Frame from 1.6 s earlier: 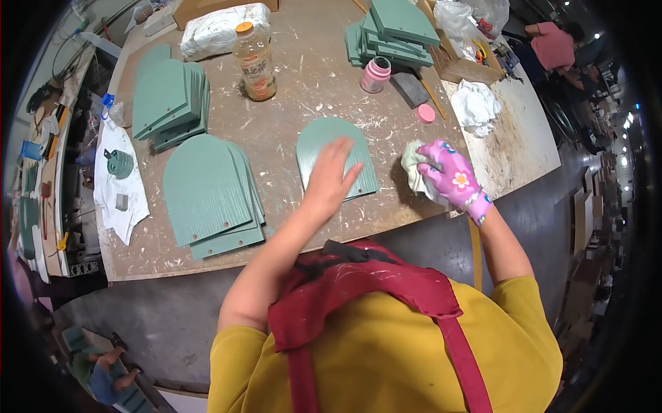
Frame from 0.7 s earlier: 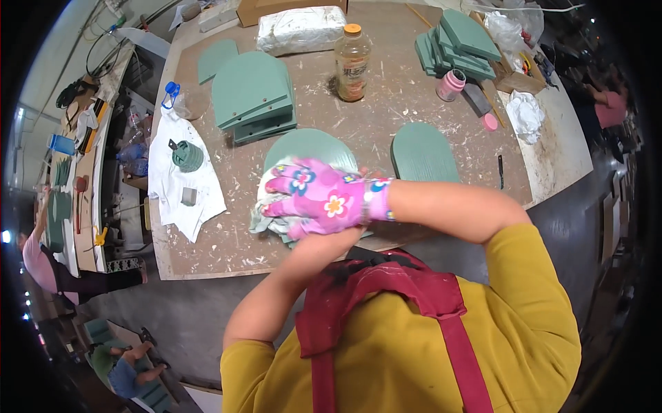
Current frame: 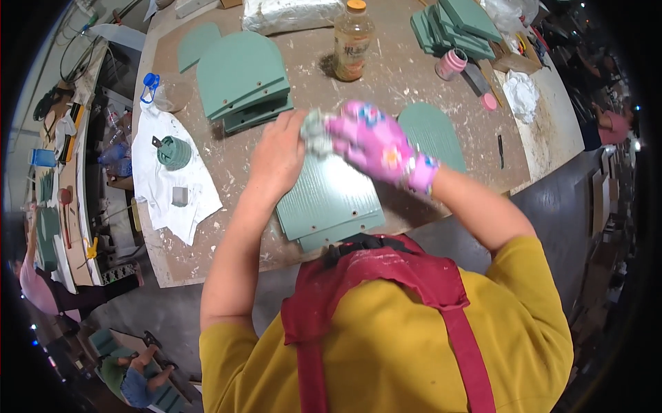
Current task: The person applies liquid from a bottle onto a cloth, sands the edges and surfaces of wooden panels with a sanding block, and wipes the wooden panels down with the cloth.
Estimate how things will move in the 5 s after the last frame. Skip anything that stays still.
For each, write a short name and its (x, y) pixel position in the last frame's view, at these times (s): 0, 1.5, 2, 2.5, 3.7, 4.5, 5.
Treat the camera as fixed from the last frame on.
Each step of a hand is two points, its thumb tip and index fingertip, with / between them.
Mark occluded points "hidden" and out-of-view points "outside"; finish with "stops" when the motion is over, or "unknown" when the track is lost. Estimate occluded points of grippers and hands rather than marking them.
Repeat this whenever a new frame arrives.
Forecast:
stained pale green-white wiping cloth: (317, 134) outside (339, 9) (416, 90) (414, 97) (283, 221) (263, 213)
plastic bottle with orange cap: (353, 43) (353, 43) (360, 51) (367, 60) (324, 42) stops
left hand: (302, 135)/(305, 114) (345, 49)/(300, 24) (343, 56)/(330, 38) (347, 70)/(371, 42) (322, 50)/(297, 35) (282, 147)/(283, 128) (381, 219)/(383, 188)
right hand: (339, 144)/(329, 125) outside (351, 27)/outside (431, 72)/(413, 67) (437, 77)/(414, 69) (323, 226)/(303, 221) (292, 208)/(277, 201)

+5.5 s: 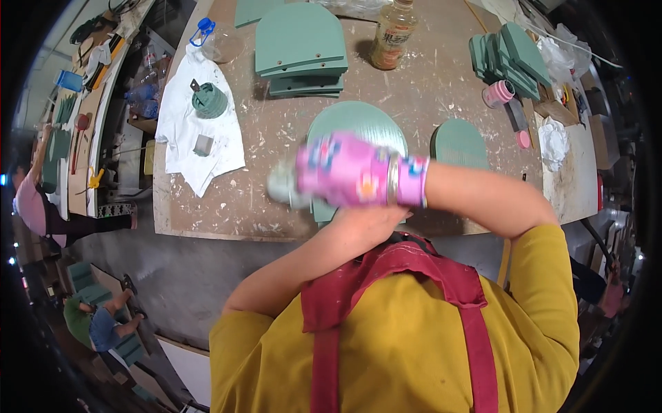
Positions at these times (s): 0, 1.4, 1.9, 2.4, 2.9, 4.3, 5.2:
stained pale green-white wiping cloth: (283, 183) (351, 139) (372, 117) (408, 101) (385, 91) stops
small gray sanding block: (204, 146) (204, 146) (204, 146) (204, 146) (204, 146) (411, 114) (427, 140)
left hand: (408, 219)/(415, 187) (351, 155)/(333, 109) (348, 157)/(326, 111) (340, 154)/(317, 111) (359, 156)/(362, 133) (369, 166)/(370, 134) unknown
right hand: (321, 191)/(310, 187) (377, 144)/(367, 122) (389, 140)/(387, 121) (402, 84)/(401, 84) (261, 115)/(259, 104) (420, 127)/(408, 95) (432, 149)/(420, 123)

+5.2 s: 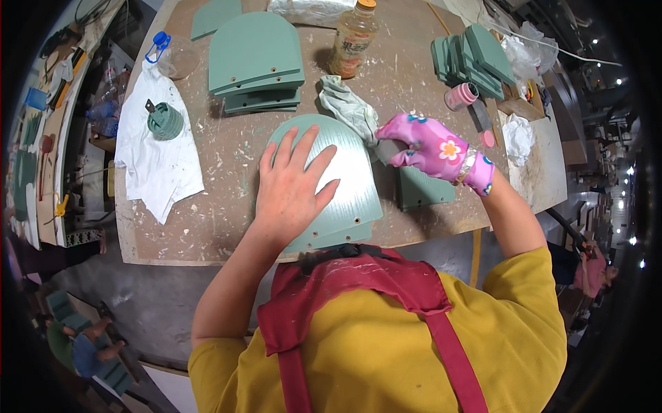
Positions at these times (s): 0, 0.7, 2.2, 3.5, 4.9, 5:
small gray sanding block: (388, 151) (375, 130) (389, 124) (361, 129) (349, 118) (349, 125)
right hand: (393, 160)/(379, 134) (379, 139)/(364, 111) (386, 133)/(383, 101) (367, 143)/(353, 115) (345, 135)/(338, 105) (345, 138)/(338, 106)

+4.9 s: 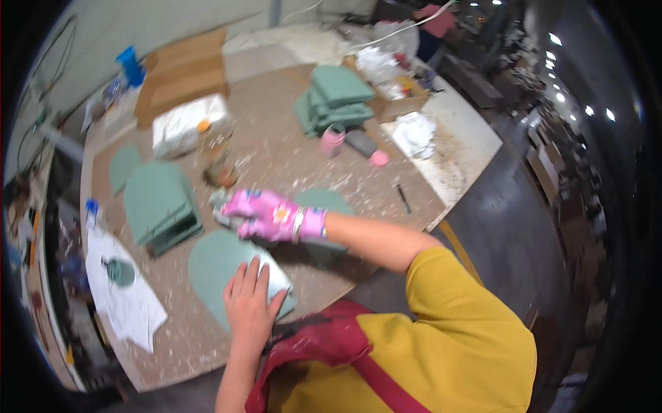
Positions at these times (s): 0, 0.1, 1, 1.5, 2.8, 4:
small gray sanding block: (237, 221) (240, 227) (251, 207) (258, 195) hidden (277, 206)
left hand: (281, 294)/(266, 269) (283, 295)/(267, 270) (305, 295)/(285, 274) (280, 288)/(264, 255) (221, 240)/(216, 231) (210, 242)/(207, 230)
right hand: (241, 235)/(225, 215) (242, 238)/(225, 216) (205, 304)/(181, 292) (252, 207)/(244, 184) (238, 224)/(228, 206) (274, 208)/(268, 193)

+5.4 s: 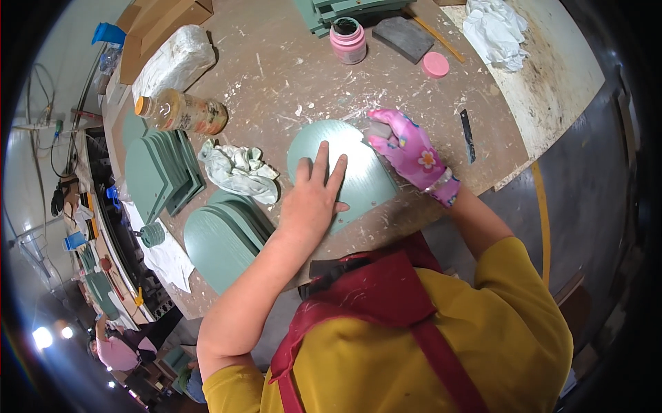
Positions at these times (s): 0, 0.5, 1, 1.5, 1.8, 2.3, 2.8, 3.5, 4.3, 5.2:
stained pale green-white wiping cloth: (240, 170) (240, 170) (240, 170) (240, 170) (240, 170) (240, 164) (290, 152) (326, 174) (395, 123) (382, 225)
small gray sanding block: (380, 132) (364, 116) (347, 114) (315, 165) (174, 240) (176, 251) stops
green arched wooden panel: (217, 248) (217, 248) (217, 248) (217, 248) (217, 248) (217, 248) (225, 245) (191, 279) (296, 202) (310, 184)
right hand: (372, 138)/(373, 114) (367, 124)/(363, 99) (349, 118)/(340, 92) (323, 159)/(307, 134) (251, 201)/(230, 154) (237, 174)/(221, 146) (269, 147)/(268, 117) (332, 168)/(309, 122) (372, 107)/(356, 104) (389, 235)/(367, 211)

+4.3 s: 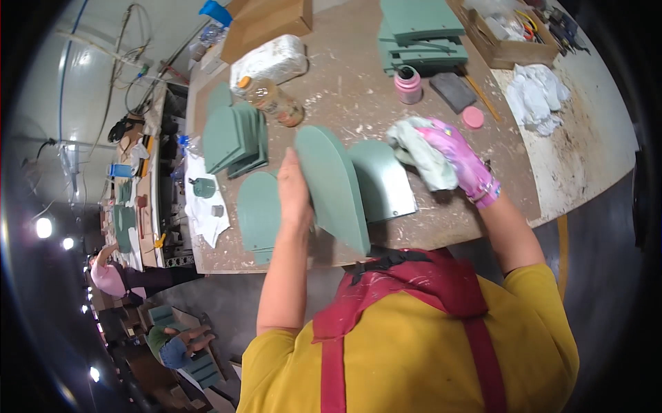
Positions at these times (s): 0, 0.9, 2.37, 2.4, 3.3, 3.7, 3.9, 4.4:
stained pale green-white wiping cloth: (422, 153) (394, 225) (485, 155) (479, 154) (290, 152) (245, 216) (255, 174) (234, 182)
green arched wooden panel: (333, 188) (349, 187) (374, 182) stops
left hand: (289, 153)/(309, 153) (321, 183)/(323, 181) (334, 230)/(336, 220) (323, 235)/(324, 224) (303, 248)/(295, 231) (319, 250)/(311, 219) (323, 250)/(312, 218) (327, 247)/(315, 214)
right hand: (406, 135)/(396, 132) (394, 233)/(383, 213) (499, 147)/(486, 133) (490, 143)/(476, 132) (283, 151)/(274, 143) (257, 206)/(246, 196) (254, 176)/(247, 171) (249, 198)/(244, 190)

